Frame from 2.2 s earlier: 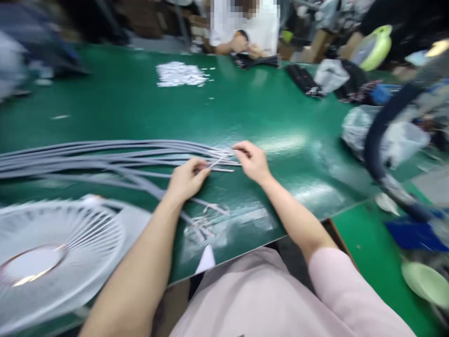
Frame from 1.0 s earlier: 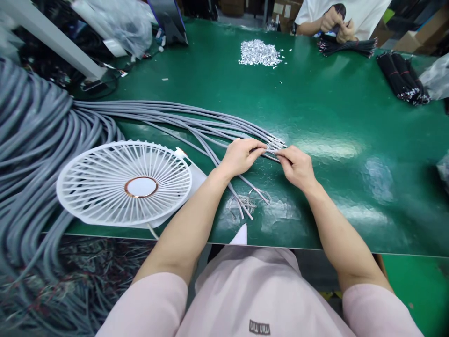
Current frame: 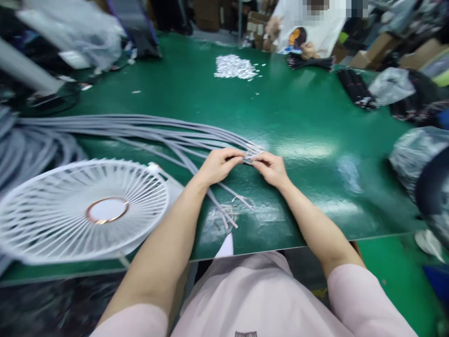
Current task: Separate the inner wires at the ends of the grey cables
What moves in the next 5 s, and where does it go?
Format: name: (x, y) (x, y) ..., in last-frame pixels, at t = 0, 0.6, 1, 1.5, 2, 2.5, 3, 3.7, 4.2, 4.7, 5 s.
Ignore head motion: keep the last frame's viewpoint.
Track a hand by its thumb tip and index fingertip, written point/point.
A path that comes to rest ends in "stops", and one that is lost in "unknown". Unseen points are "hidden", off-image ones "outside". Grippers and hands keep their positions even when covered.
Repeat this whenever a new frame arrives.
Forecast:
grey cable: (241, 157) (229, 170) (244, 156) (239, 153) (242, 158) (242, 159) (243, 159) (242, 158) (245, 158) stops
left hand: (242, 160)/(245, 159) (240, 169)/(242, 167) (242, 161)/(242, 156) (239, 152)/(241, 154) (243, 159)/(244, 158) (244, 161)/(244, 159) (243, 161)/(244, 159) (241, 160)/(243, 159) (239, 158)/(253, 158) (239, 157)/(254, 156) (244, 160)/(255, 153)
right hand: (251, 163)/(248, 163) (237, 178)/(237, 179) (260, 162)/(256, 162) (259, 163)/(254, 164) (262, 162)/(257, 161) (258, 162)/(253, 163) (258, 162)/(253, 162) (254, 163)/(253, 160) (252, 165)/(252, 164) (253, 163)/(252, 164) (257, 158)/(256, 158)

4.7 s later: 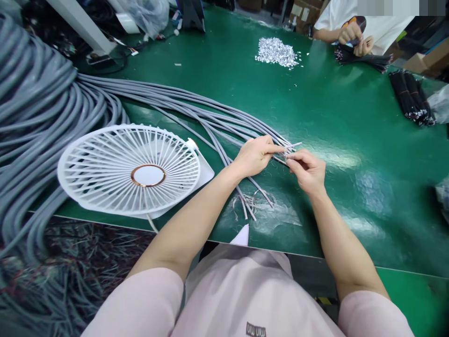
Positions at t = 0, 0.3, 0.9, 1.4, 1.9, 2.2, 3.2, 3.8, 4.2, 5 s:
grey cable: (278, 152) (280, 153) (273, 155) (274, 142) (273, 141) (274, 142) (275, 147) (279, 150) (272, 137) (269, 142)
thin black pick tool: hidden hidden hidden (293, 161) hidden hidden hidden hidden (302, 164) (288, 156)
left hand: (272, 150)/(286, 152) (276, 154)/(288, 149) (271, 156)/(282, 130) (271, 145)/(273, 143) (270, 140)/(271, 142) (273, 144)/(273, 146) (275, 149)/(276, 149) (278, 151)/(281, 151) (269, 135)/(265, 137) (266, 140)/(263, 140)
right hand: (288, 159)/(285, 160) (291, 155)/(288, 154) (290, 163)/(283, 160) (289, 163)/(285, 160) (299, 153)/(291, 151) (296, 151)/(287, 150) (287, 156)/(281, 154) (287, 165)/(283, 165) (289, 154)/(286, 150) (280, 144)/(277, 140)

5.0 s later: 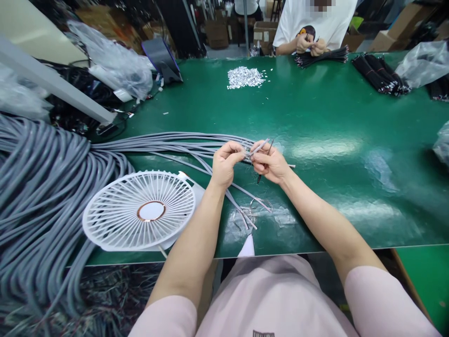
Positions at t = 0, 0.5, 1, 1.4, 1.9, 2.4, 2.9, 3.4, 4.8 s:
grey cable: (246, 154) (249, 161) (252, 156) (252, 159) (258, 154) (247, 143) (248, 147) (249, 149) (254, 164)
thin black pick tool: (265, 162) (267, 160) (269, 158) (267, 159) (273, 155) (267, 159) (266, 157) (267, 157) (272, 161)
left hand: (244, 154)/(241, 154) (253, 153)/(247, 155) (251, 152)/(247, 154) (252, 153)/(248, 154) (257, 158)/(256, 158) (247, 148)/(245, 145) (252, 149)/(248, 149) (253, 151)/(248, 150) (250, 150)/(253, 143)
right hand: (253, 154)/(254, 150) (255, 152)/(253, 158) (252, 149)/(258, 153) (248, 154)/(253, 155) (258, 145)/(260, 148) (252, 149)/(255, 151) (251, 147)/(254, 140) (250, 148)/(254, 152) (256, 161)/(259, 163)

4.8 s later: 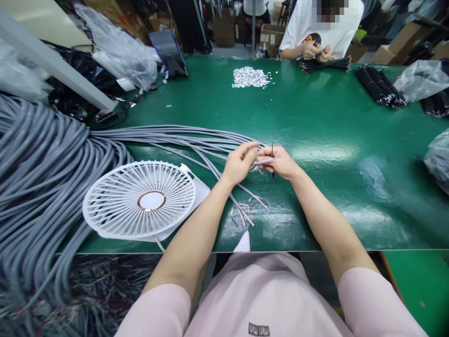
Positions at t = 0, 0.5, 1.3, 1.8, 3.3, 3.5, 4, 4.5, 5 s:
grey cable: (255, 162) (264, 158) (261, 153) (261, 176) (253, 184) stops
grey cable: hidden hidden hidden (261, 164) (263, 159) (266, 162) (263, 153) (266, 159) (264, 155)
thin black pick tool: (273, 160) (293, 164) (287, 157) (288, 159) (291, 160) (285, 159) stops
left hand: (253, 148)/(255, 142) (265, 159)/(267, 160) (265, 158)/(265, 153) (262, 176)/(265, 177) (263, 160)/(264, 159) (266, 161)/(266, 162) (263, 155)/(262, 159) (266, 160)/(264, 162) (264, 156)/(262, 161)
right hand: (258, 159)/(260, 161) (277, 161)/(279, 164) (274, 160)/(272, 153) (278, 155)/(278, 160) (281, 153)/(276, 158) (283, 153)/(276, 155) (289, 158)/(280, 154) (280, 163)/(271, 160) (286, 160)/(278, 159)

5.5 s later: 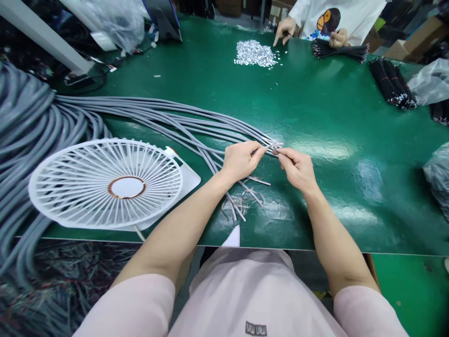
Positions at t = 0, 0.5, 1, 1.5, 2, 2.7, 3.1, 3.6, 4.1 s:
thin black pick tool: (283, 154) (284, 155) (283, 153) (278, 166) (293, 157) (283, 156) (282, 156) (279, 156) (281, 160)
right hand: (279, 155)/(271, 155) (280, 157)/(273, 161) (280, 154)/(273, 157) (274, 164)/(265, 166) (294, 159)/(288, 164) (279, 157)/(273, 162) (278, 156)/(276, 163) (277, 157)/(275, 165) (275, 167)/(269, 172)

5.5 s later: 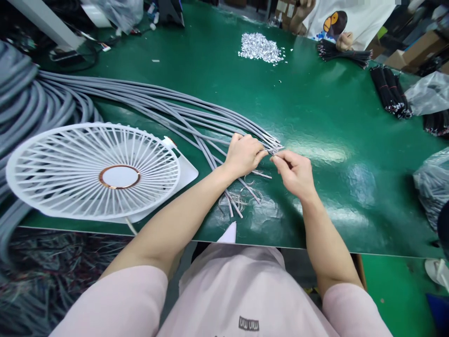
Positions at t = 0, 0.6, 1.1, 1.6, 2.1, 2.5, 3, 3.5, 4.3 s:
grey cable: (267, 153) (267, 144) (267, 144) (266, 141) (267, 142) (267, 148) (265, 139) (264, 140) (267, 149)
left hand: (269, 150)/(263, 155) (266, 145)/(262, 150) (267, 145)/(266, 146) (266, 143)/(262, 150) (266, 143)/(260, 153) (266, 147)/(260, 155) (263, 138)/(257, 150) (264, 139)/(258, 151) (268, 150)/(267, 149)

